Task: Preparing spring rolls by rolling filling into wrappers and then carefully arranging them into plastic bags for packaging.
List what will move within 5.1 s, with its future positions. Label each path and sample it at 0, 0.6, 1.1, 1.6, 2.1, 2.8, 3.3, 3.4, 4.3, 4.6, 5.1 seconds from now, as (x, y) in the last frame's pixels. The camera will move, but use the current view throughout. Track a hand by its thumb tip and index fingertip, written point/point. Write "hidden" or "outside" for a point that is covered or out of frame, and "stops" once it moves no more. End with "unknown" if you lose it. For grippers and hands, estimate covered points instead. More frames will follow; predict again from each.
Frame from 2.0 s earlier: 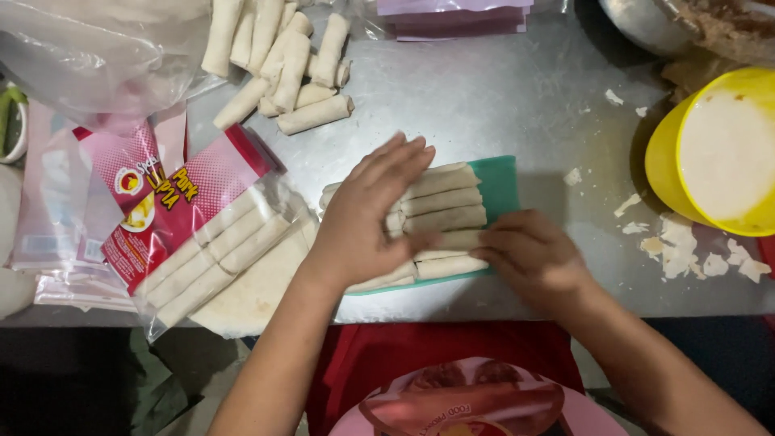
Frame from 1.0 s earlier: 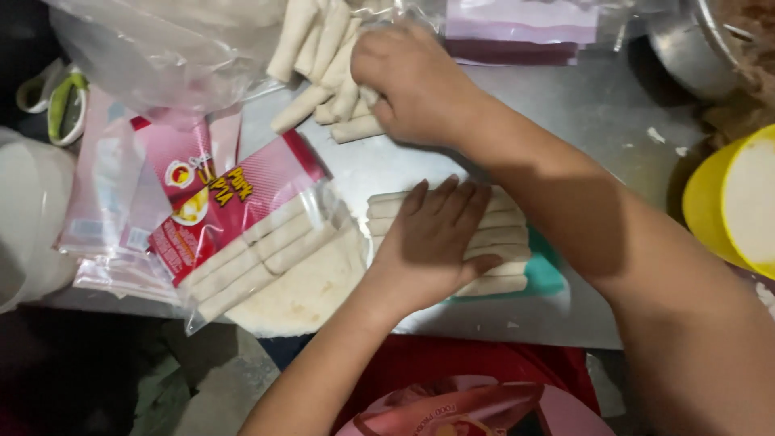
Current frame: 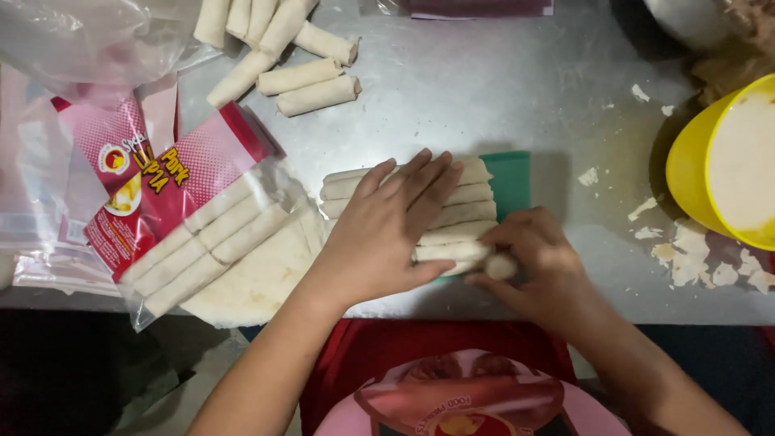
green sheet with stacked spring rolls: (426, 218) (434, 219) (431, 219) (431, 220) (423, 220) (414, 221) (412, 218) (410, 223) (472, 127) (457, 139) (457, 139)
left hand: (452, 270)/(460, 170) (442, 229)/(455, 159) (459, 276)/(450, 175) (460, 284)/(452, 173) (415, 296)/(388, 177) (274, 242)/(296, 158) (412, 233)/(372, 167) (404, 231)/(380, 178) (202, 317)/(232, 274) (166, 309)/(224, 269) (127, 297)/(189, 270)
right hand: (475, 279)/(487, 241) (490, 286)/(497, 271) (474, 261)/(476, 257) (482, 268)/(480, 258) (436, 277)/(419, 224) (423, 296)/(427, 185) (414, 298)/(409, 178) (402, 278)/(410, 185) (411, 191)/(426, 72) (274, 268)/(201, 226) (242, 239)/(172, 227)

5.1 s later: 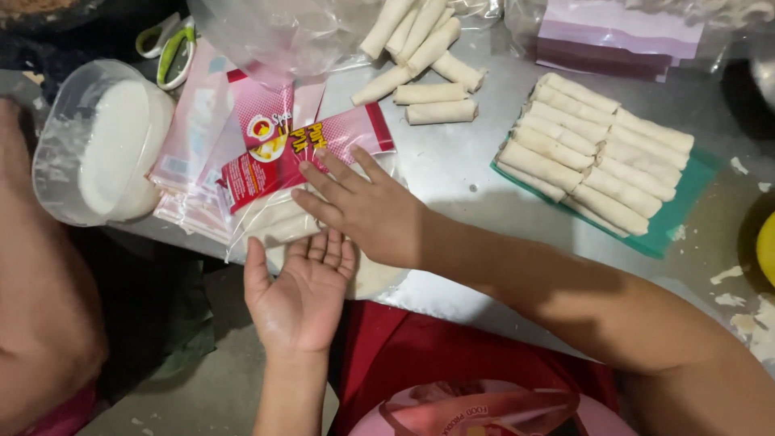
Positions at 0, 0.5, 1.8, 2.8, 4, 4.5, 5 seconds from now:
green sheet with stacked spring rolls: (602, 161) (602, 161) (602, 161) (616, 147) (699, 317) (677, 329) (681, 331)
red-labelled bag of spring rolls: (312, 184) (308, 181) (318, 137) (459, 196) (575, 149) (616, 159) (616, 159)
empty purple-labelled plastic bag: hidden hidden hidden hidden hidden (556, 168) (522, 175)
left hand: (255, 241)/(298, 234) (318, 258)/(308, 234) (292, 269)/(236, 244) (516, 296)/(479, 204) (578, 244)/(606, 150) (577, 223)/(584, 201) (554, 314)/(554, 285)
right hand: (342, 219)/(294, 194) (335, 217)/(293, 192) (327, 145)/(301, 87) (554, 236)/(615, 91) (634, 378)/(738, 303) (632, 398)/(680, 302) (639, 393)/(670, 295)

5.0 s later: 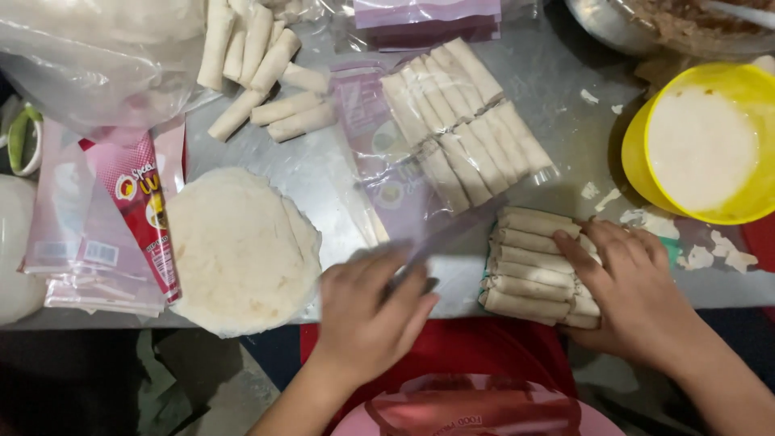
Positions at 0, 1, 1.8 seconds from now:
empty purple-labelled plastic bag: (385, 163) (389, 188) (389, 188)
left hand: (430, 291)/(424, 264) (534, 346)/(565, 232) (550, 314)/(565, 203)
right hand: (568, 333)/(560, 236) (571, 342)/(568, 213) (563, 305)/(564, 202)

